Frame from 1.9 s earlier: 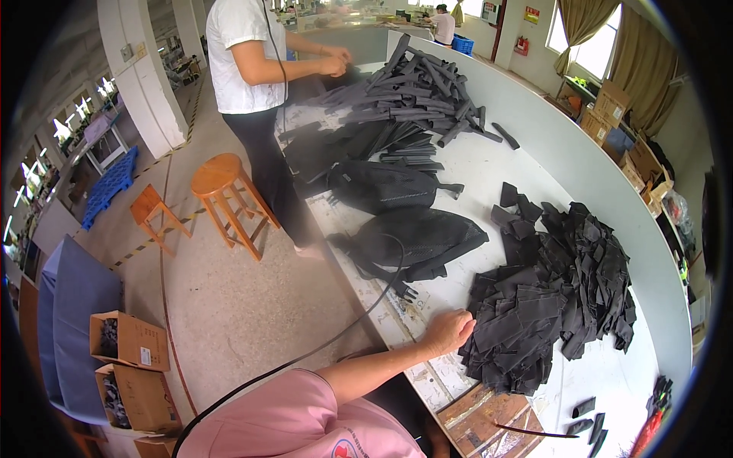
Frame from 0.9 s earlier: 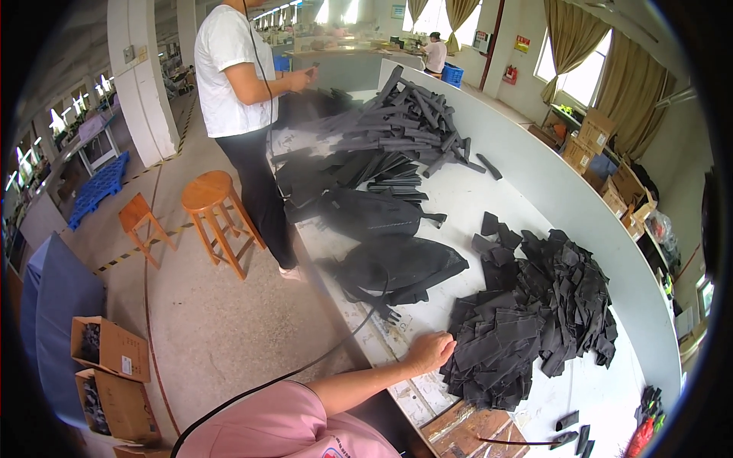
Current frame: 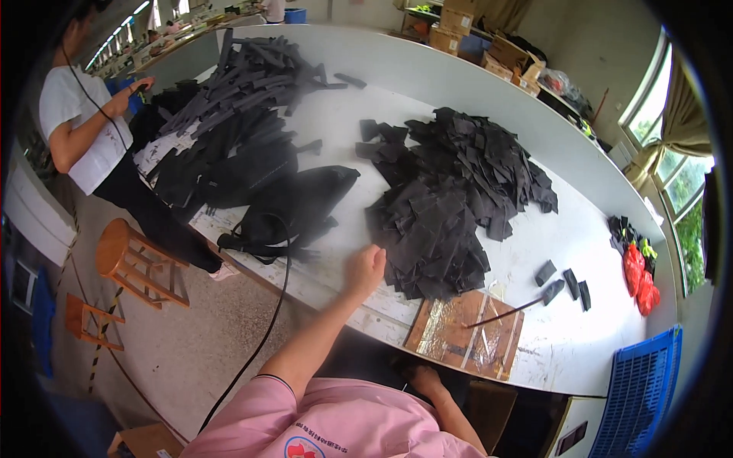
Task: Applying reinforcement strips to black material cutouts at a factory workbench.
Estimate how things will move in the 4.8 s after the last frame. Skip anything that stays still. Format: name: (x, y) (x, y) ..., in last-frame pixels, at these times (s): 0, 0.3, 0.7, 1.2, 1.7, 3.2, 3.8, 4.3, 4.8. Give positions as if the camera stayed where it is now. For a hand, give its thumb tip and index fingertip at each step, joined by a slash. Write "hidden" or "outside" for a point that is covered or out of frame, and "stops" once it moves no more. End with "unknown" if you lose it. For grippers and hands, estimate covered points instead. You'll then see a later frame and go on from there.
small black fabric sleeve: hidden hidden hidden hidden (435, 343) (417, 367) (412, 337) (397, 320) (414, 313)
left hand: (384, 253)/(378, 258) (397, 262)/(399, 255) (400, 273)/(409, 260) (408, 263)/(407, 261) (427, 342)/(431, 344) (412, 359)/(416, 358) (404, 334)/(405, 334) (415, 334)/(414, 326) (416, 332)/(417, 326)
right hand: (403, 376)/(406, 375) (410, 396)/(413, 386) (421, 397)/(424, 390) (429, 377)/(427, 373) (434, 349)/(438, 341) (423, 359)/(422, 359) (438, 328)/(445, 318) (421, 335)/(422, 331) (424, 329)/(424, 332)

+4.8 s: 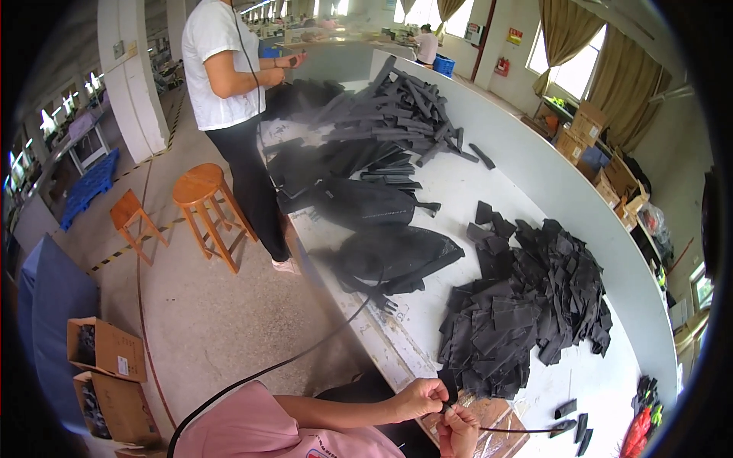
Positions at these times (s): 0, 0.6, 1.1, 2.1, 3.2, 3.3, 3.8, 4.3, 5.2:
small black fabric sleeve: (448, 392) (448, 401) (448, 414) (532, 415) (523, 414) (525, 417) (533, 411) (530, 422) (527, 429)
left hand: (440, 409)/(444, 403) (441, 407)/(447, 399) (441, 419)/(452, 410) (536, 407)/(541, 408) (519, 403)/(525, 408) (521, 411)/(526, 410) (532, 414)/(537, 409) (526, 433)/(532, 422) (530, 431)/(536, 429)
right hand: (448, 408)/(446, 411) (453, 406)/(446, 401) (454, 420)/(457, 422) (545, 417)/(529, 421) (533, 411)/(518, 418) (533, 415)/(518, 420) (517, 426)/(526, 431) (515, 427)/(512, 428) (517, 427)/(514, 426)

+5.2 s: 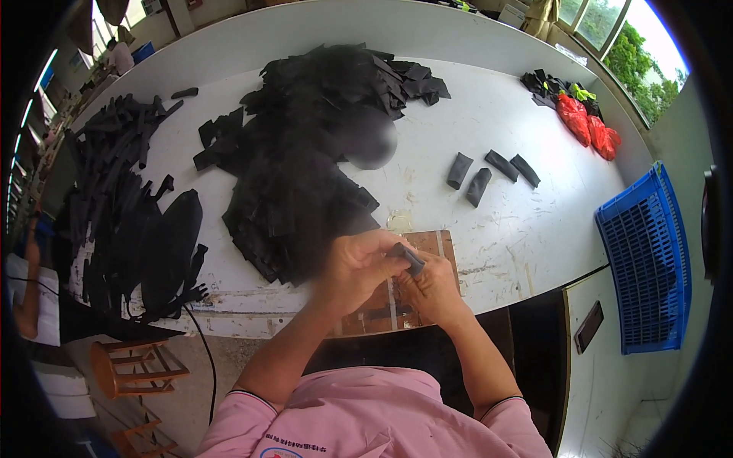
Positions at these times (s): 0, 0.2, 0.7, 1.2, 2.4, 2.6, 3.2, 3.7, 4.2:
small black fabric sleeve: (407, 258) (409, 256) (412, 264) (392, 254) (487, 348) (474, 355) (374, 316) (347, 302) (359, 296)
left hand: (405, 263)/(410, 254) (409, 258)/(418, 250) (408, 251)/(416, 249) (371, 238)/(377, 230) (276, 202)/(282, 192) (277, 203)/(281, 198) (300, 245)/(302, 246) (322, 303)/(328, 299) (338, 312)/(338, 308)
right hand: (395, 265)/(397, 262) (393, 266)/(396, 267) (398, 268)/(399, 264) (390, 274)/(403, 273) (479, 355)/(469, 367) (470, 355)/(463, 368) (373, 333)/(375, 325) (346, 307)/(349, 300) (366, 315)/(362, 306)

